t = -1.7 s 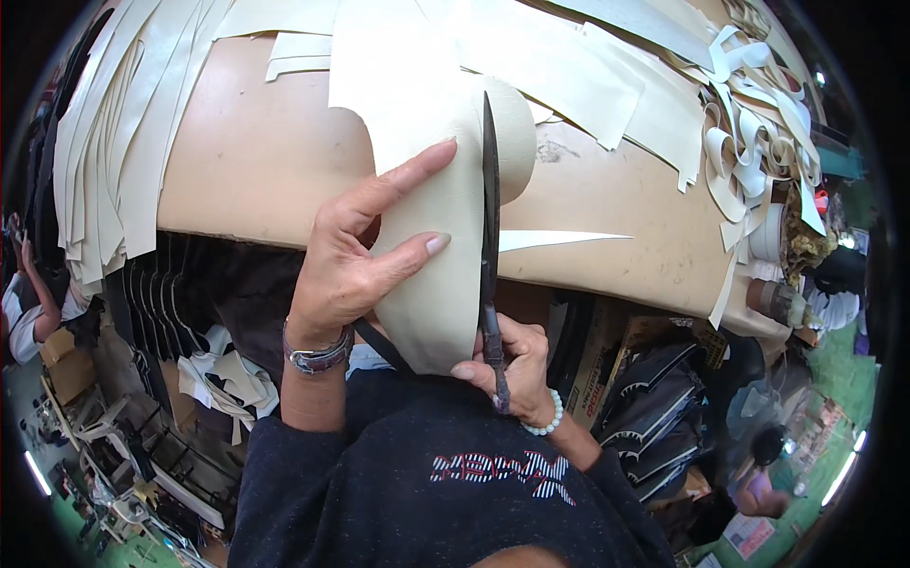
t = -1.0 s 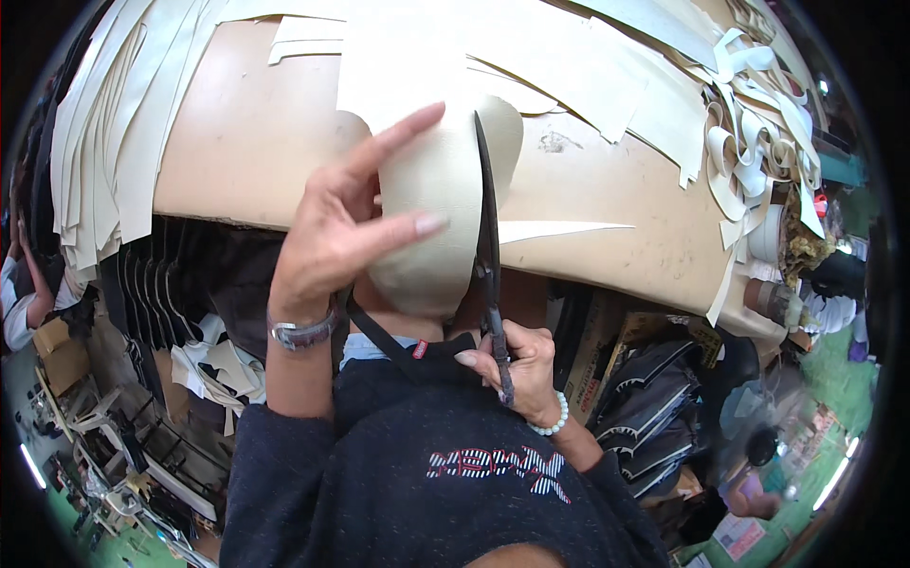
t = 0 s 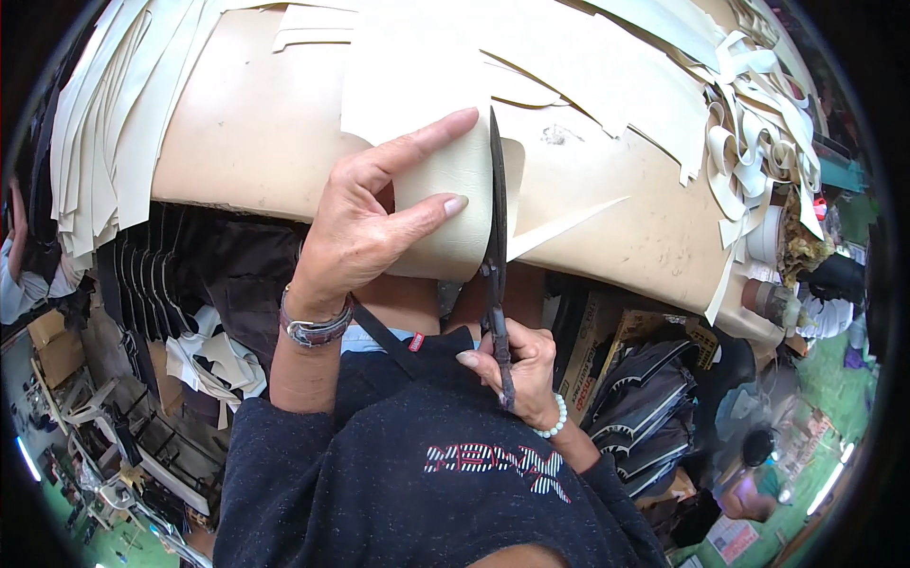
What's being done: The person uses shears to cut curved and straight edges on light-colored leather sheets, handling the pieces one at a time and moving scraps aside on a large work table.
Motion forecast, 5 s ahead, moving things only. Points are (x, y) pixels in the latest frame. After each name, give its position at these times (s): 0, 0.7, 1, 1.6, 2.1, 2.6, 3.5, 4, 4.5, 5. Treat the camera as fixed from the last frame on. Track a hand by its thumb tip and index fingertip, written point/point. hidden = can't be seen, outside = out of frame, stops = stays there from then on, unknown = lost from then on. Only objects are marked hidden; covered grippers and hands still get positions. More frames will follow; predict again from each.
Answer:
large black shears: (496, 267) (501, 264) (498, 266) (499, 266) (500, 260) (497, 260) (482, 277) (486, 255) (485, 255) (476, 255)
cream leather panel: (424, 121) (449, 127) (447, 132) (452, 142) (450, 145) (452, 152) (432, 167) (431, 175) (430, 181) (430, 169)
left hand: (457, 202)/(467, 119) (429, 155)/(400, 67) (423, 171)/(398, 87) (423, 185)/(397, 100) (428, 194)/(407, 106) (428, 196)/(407, 109) (412, 180)/(408, 80) (423, 214)/(420, 119) (425, 217)/(422, 124) (445, 125)/(449, 66)
right hand: (454, 360)/(486, 359) (451, 367)/(483, 353) (449, 370)/(478, 351) (446, 376)/(473, 347) (445, 364)/(475, 345) (447, 344)/(471, 349) (443, 373)/(470, 361) (440, 354)/(472, 344) (440, 342)/(468, 346) (436, 346)/(463, 346)

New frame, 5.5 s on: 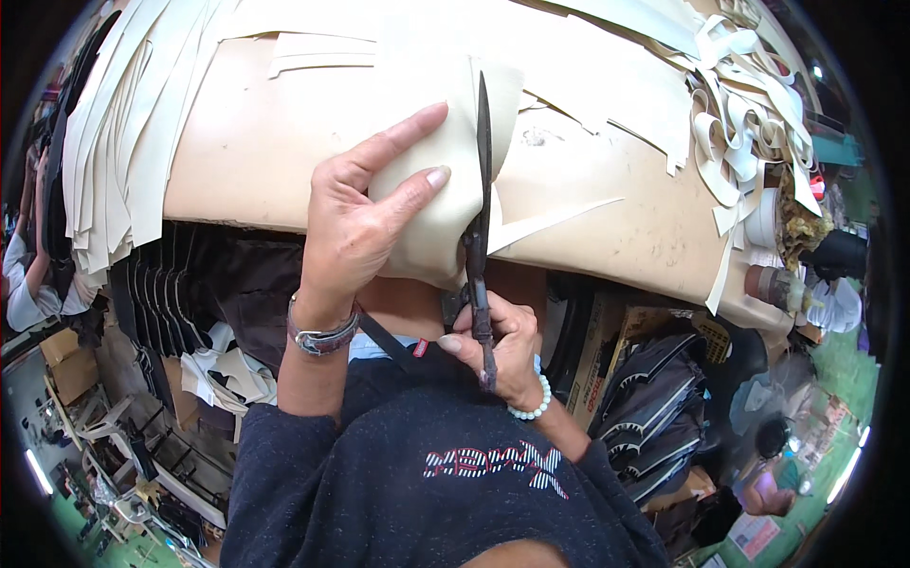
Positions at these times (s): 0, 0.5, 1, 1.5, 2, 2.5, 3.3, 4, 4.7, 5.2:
large black shears: (478, 239) (480, 230) (489, 230) (614, 180) (641, 83) (633, 46) stops
cream leather panel: (429, 199) (433, 207) (458, 165) (284, 135) (215, 183) (278, 167) hidden hidden (94, 96) (81, 94)
pointed cream leather offcut strip: (512, 233) (512, 233) (512, 233) (512, 233) (512, 233) (542, 215) hidden hidden hidden hidden
left hand: (447, 175)/(440, 111) (446, 188)/(445, 120) (443, 185)/(439, 120) (270, 124)/(258, 63) (226, 169)/(210, 115) (261, 160)/(249, 111) (430, 206)/(341, 50) (151, 233)/(138, 199) (83, 173)/(73, 155) (161, 52)/(144, 54)
right hand: (435, 343)/(466, 331) (434, 328)/(465, 329) (435, 318)/(461, 327) (527, 220)/(525, 241) (618, 152)/(639, 127) (522, 228)/(540, 228) (583, 134)/(543, 52) unknown

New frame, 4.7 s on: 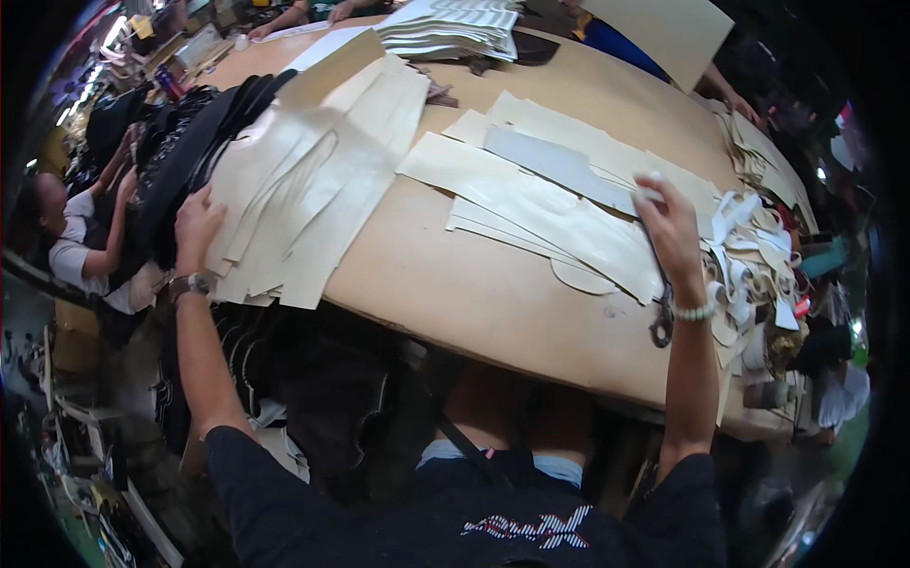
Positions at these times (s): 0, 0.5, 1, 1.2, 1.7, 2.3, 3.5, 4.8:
large black shears: (664, 305) (664, 305) (693, 268) (697, 275) (719, 310) (586, 391) (563, 396) (559, 399)
cream leather panel: (277, 149) (278, 141) (299, 150) (299, 150) (299, 150) (299, 150) (299, 150) hidden
cream leather panel: (533, 210) (533, 210) (570, 221) (570, 219) (795, 304) (594, 266) (551, 292) (546, 307)
left hand: (221, 205)/(214, 179) (327, 146)/(308, 135) (443, 169)/(455, 139) (438, 162)/(450, 145) (446, 87)/(458, 51) (543, 259)/(524, 207) (556, 320)/(549, 264) (536, 320)/(530, 258)
right hand: (638, 197)/(638, 182) (642, 321)/(645, 308) (658, 313)/(668, 295) (659, 319)/(668, 306) (660, 327)/(667, 329) (526, 460)/(546, 446) (514, 472)/(536, 456) (513, 469)/(534, 456)

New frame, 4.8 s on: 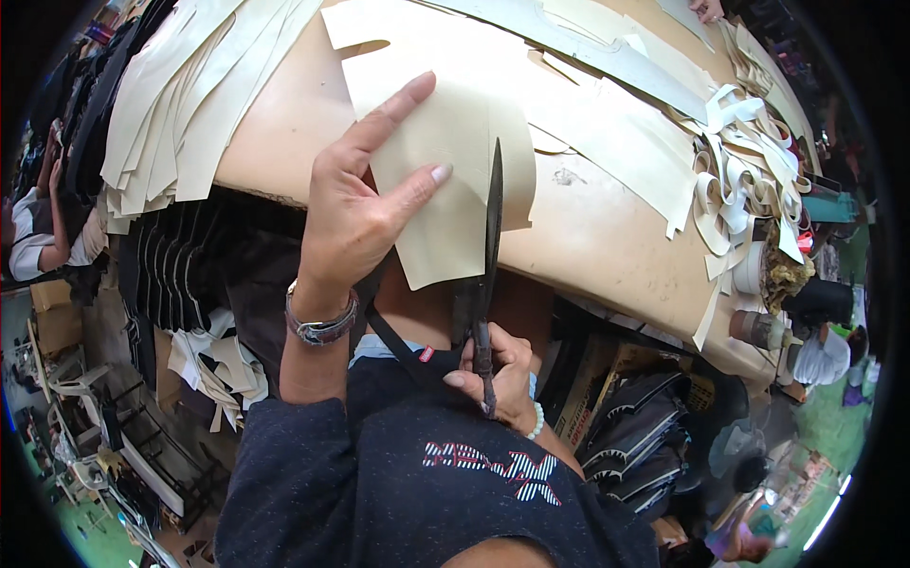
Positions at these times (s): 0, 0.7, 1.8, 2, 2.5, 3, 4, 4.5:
cream leather panel: (448, 142) (452, 154) (452, 161) (450, 164) (445, 167) (456, 171) (458, 197) (467, 177)
left hand: (444, 168)/(431, 81) (450, 189)/(439, 104) (432, 198)/(426, 116) (432, 202)/(427, 122) (438, 193)/(423, 104) (460, 194)/(470, 127) (460, 226)/(480, 164) (474, 189)/(476, 121)
right hand: (440, 379)/(470, 361) (439, 361)/(468, 360) (442, 361)/(460, 341) (441, 357)/(462, 349) (439, 354)/(462, 358) (443, 362)/(469, 347) (445, 354)/(478, 360) (448, 367)/(480, 365)

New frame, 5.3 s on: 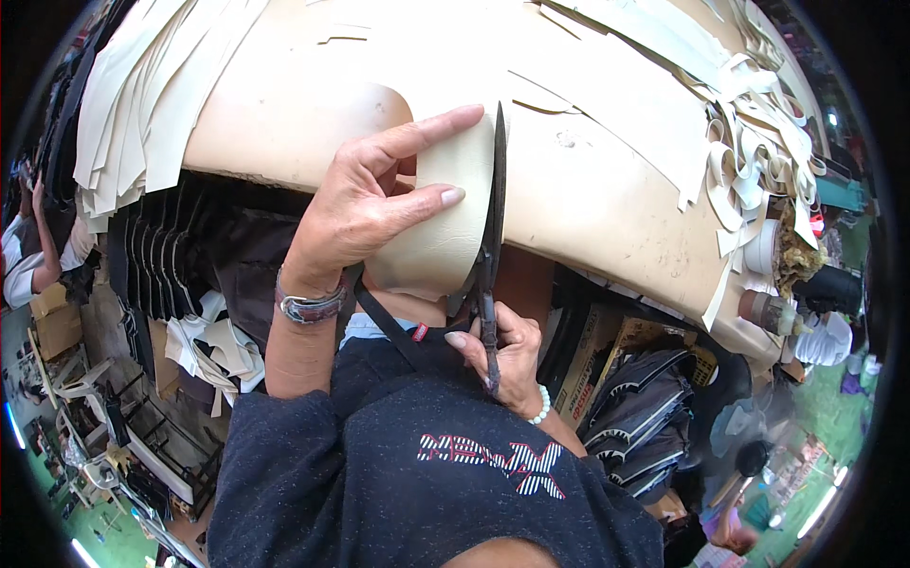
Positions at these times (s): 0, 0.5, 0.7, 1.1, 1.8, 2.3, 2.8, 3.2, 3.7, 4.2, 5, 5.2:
large black shears: (489, 256) (485, 261) (484, 260) (489, 247) (486, 247) (472, 261) (479, 253) (482, 251) (482, 252) (479, 249) (493, 234) (492, 231)
cream leather panel: (455, 163) (451, 173) (453, 159) (456, 155) (458, 156) (431, 125) (436, 136) (440, 138) (446, 141) (447, 151) (449, 167) (445, 171)
left hand: (457, 194)/(472, 114) (454, 152)/(443, 66) (457, 136)/(438, 50) (463, 183)/(446, 89) (462, 185)/(453, 97) (399, 133)/(394, 54) (420, 188)/(416, 106) (420, 189)/(417, 108) (420, 200)/(419, 117) unknown
right hand: (443, 336)/(480, 345) (444, 341)/(479, 351) (442, 346)/(476, 351) (440, 338)/(472, 334) (443, 329)/(468, 339) (440, 356)/(466, 351) (436, 350)/(464, 336) (432, 349)/(465, 330) (431, 345)/(468, 332) (431, 335)/(462, 335) (430, 328)/(463, 317) (429, 321)/(459, 311)

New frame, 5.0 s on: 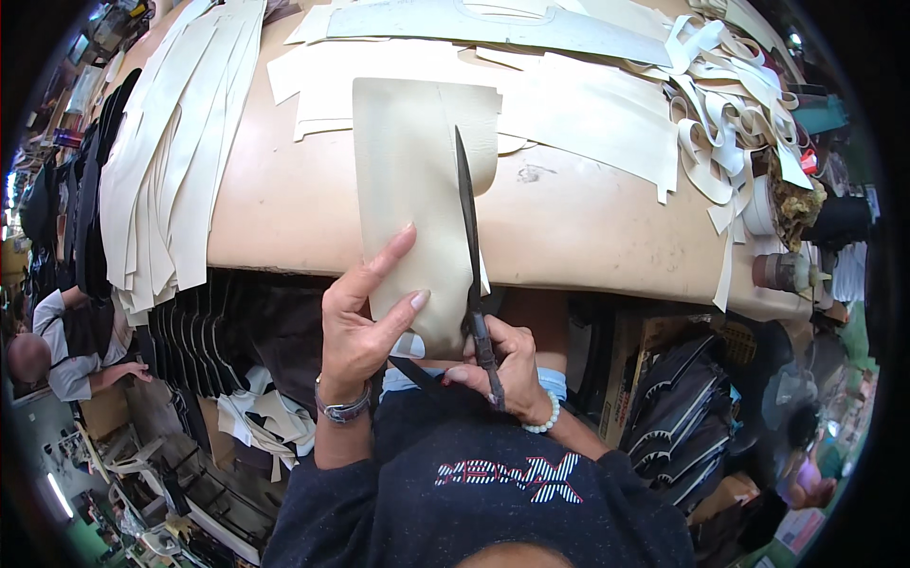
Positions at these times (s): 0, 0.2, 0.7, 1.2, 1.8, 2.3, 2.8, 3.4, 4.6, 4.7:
large black shears: (473, 284) (472, 281) (467, 285) (459, 288) (470, 281) (467, 288) (589, 213) (602, 138) stops
cream leather panel: (424, 234) (422, 238) (420, 242) (413, 251) (430, 277) (429, 276) (406, 260) (406, 256) (624, 258) (624, 260)
long cream leather offcut strip: (485, 273) (485, 273) (485, 273) (485, 273) (485, 273) (485, 273) (485, 273) (485, 273) (372, 67) (309, 14)
left hand: (422, 299)/(406, 231) (421, 302)/(405, 236) (417, 304)/(404, 239) (405, 221)/(383, 140) (434, 243)/(423, 174) (432, 245)/(423, 182) (385, 225)/(371, 184) (377, 227)/(365, 184) (347, 22)/(375, 11) outside
right hand: (442, 373)/(474, 357) (440, 368)/(469, 353) (438, 356)/(465, 355) (437, 362)/(464, 361) (442, 360)/(468, 357) (442, 356)/(467, 358) (571, 252)/(591, 266) (535, 222)/(563, 178) (650, 207)/(630, 194) (649, 218)/(627, 187)

